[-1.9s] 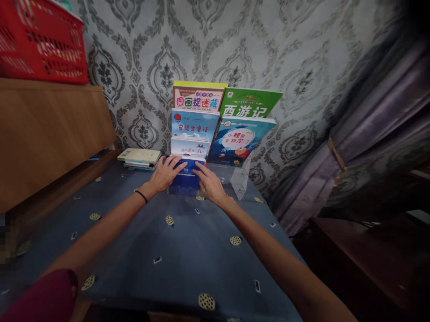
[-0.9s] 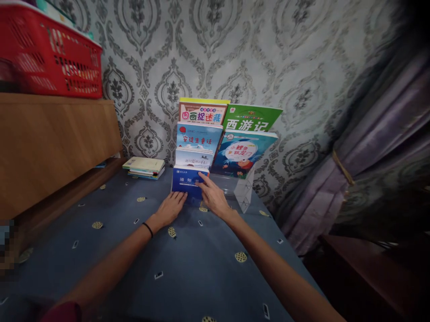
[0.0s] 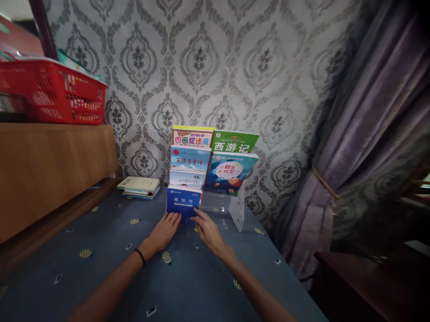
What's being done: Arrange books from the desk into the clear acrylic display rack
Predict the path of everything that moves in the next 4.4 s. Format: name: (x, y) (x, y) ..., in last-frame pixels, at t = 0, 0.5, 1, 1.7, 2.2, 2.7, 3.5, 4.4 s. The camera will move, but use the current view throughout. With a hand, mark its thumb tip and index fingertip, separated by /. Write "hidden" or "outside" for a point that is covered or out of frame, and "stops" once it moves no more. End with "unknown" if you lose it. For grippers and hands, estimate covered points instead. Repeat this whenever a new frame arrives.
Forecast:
left hand: (170, 228)/(183, 215) (169, 229)/(182, 218) (152, 231)/(158, 231) (151, 217)/(155, 215) (152, 194)/(151, 189) (155, 159)/(159, 158) (172, 151)/(179, 151) (182, 154)/(184, 154)
right hand: (199, 224)/(188, 219) (200, 226)/(188, 220) (192, 254)/(182, 250) stops

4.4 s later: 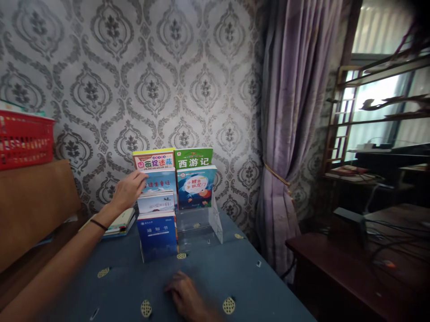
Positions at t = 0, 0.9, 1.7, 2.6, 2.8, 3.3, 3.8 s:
pink hidden-picture book: hidden hidden hidden (204, 166) (196, 160) (169, 126) (142, 141)
left hand: (145, 180)/(148, 179) (191, 166)/(186, 172) (195, 167)/(188, 173) (193, 165)/(193, 168) (190, 148)/(191, 149) (153, 101)/(154, 101) (121, 115)/(122, 112)
right hand: (175, 292)/(164, 291) (209, 182)/(201, 169) (210, 184)/(201, 170) (210, 184)/(202, 169) (209, 183)/(201, 168) (203, 181)/(198, 169) (171, 176)/(176, 157)

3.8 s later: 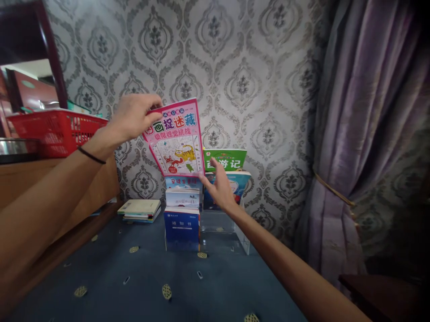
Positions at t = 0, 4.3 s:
pink hidden-picture book: (176, 140) (120, 194)
left hand: (162, 116)/(162, 113) (111, 184)/(110, 179)
right hand: (200, 175)/(206, 157) (176, 175)/(177, 173)

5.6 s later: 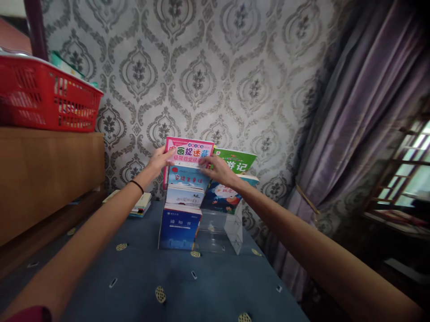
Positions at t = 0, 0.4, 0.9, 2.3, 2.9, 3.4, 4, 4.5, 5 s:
left hand: (179, 148)/(177, 148) (175, 151)/(177, 149) (176, 155)/(175, 157) (169, 169)/(174, 161) (171, 168)/(173, 161) (171, 167)/(172, 169) (170, 167)/(170, 170) (170, 166)/(172, 169) (170, 168)/(171, 173)
right hand: (202, 169)/(199, 166) (207, 154)/(206, 143) (210, 157)/(208, 149) (205, 171)/(205, 174) (207, 171)/(204, 171) (207, 169)/(204, 166) stops

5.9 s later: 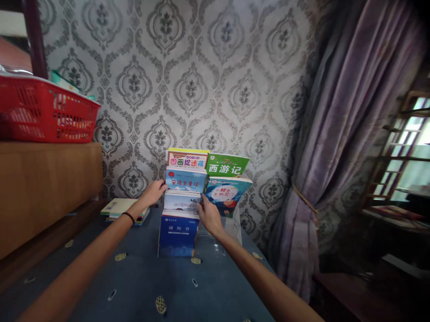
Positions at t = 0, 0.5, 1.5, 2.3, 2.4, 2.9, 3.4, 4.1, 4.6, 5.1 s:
left hand: (166, 185)/(167, 189) (167, 185)/(168, 189) (158, 193)/(159, 190) (216, 173)/(215, 175) (216, 170)/(215, 173) (217, 174)/(220, 173) (220, 173)/(222, 174) (224, 158)/(221, 157) (224, 162)/(222, 157) (219, 155)/(214, 155)
right hand: (198, 204)/(199, 195) (199, 202)/(199, 193) (239, 192)/(242, 183) (237, 181)/(238, 187) (236, 179)/(236, 184) (235, 179)/(233, 186) (239, 184)/(240, 193) (253, 182)/(244, 190) (248, 181)/(245, 184) (237, 171)/(234, 179)

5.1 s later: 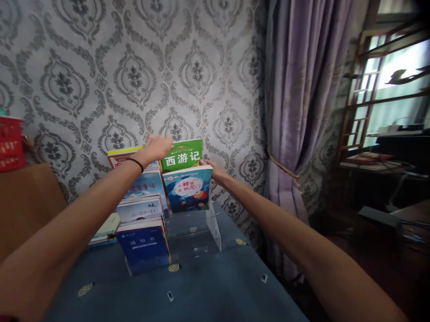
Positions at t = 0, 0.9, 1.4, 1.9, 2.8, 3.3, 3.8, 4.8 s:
left hand: (172, 146)/(169, 147) (174, 147)/(170, 152) (173, 147)/(170, 152) (174, 147)/(172, 149) (171, 170)/(178, 169) (174, 170)/(178, 166) (176, 169)/(178, 167) (170, 167)/(175, 165)
right hand: (198, 159)/(199, 168) (201, 162)/(200, 171) (202, 167)/(200, 172) (206, 176)/(210, 185) (199, 169)/(206, 180) (202, 172)/(208, 183) (204, 174)/(209, 184) (201, 172)/(206, 181)

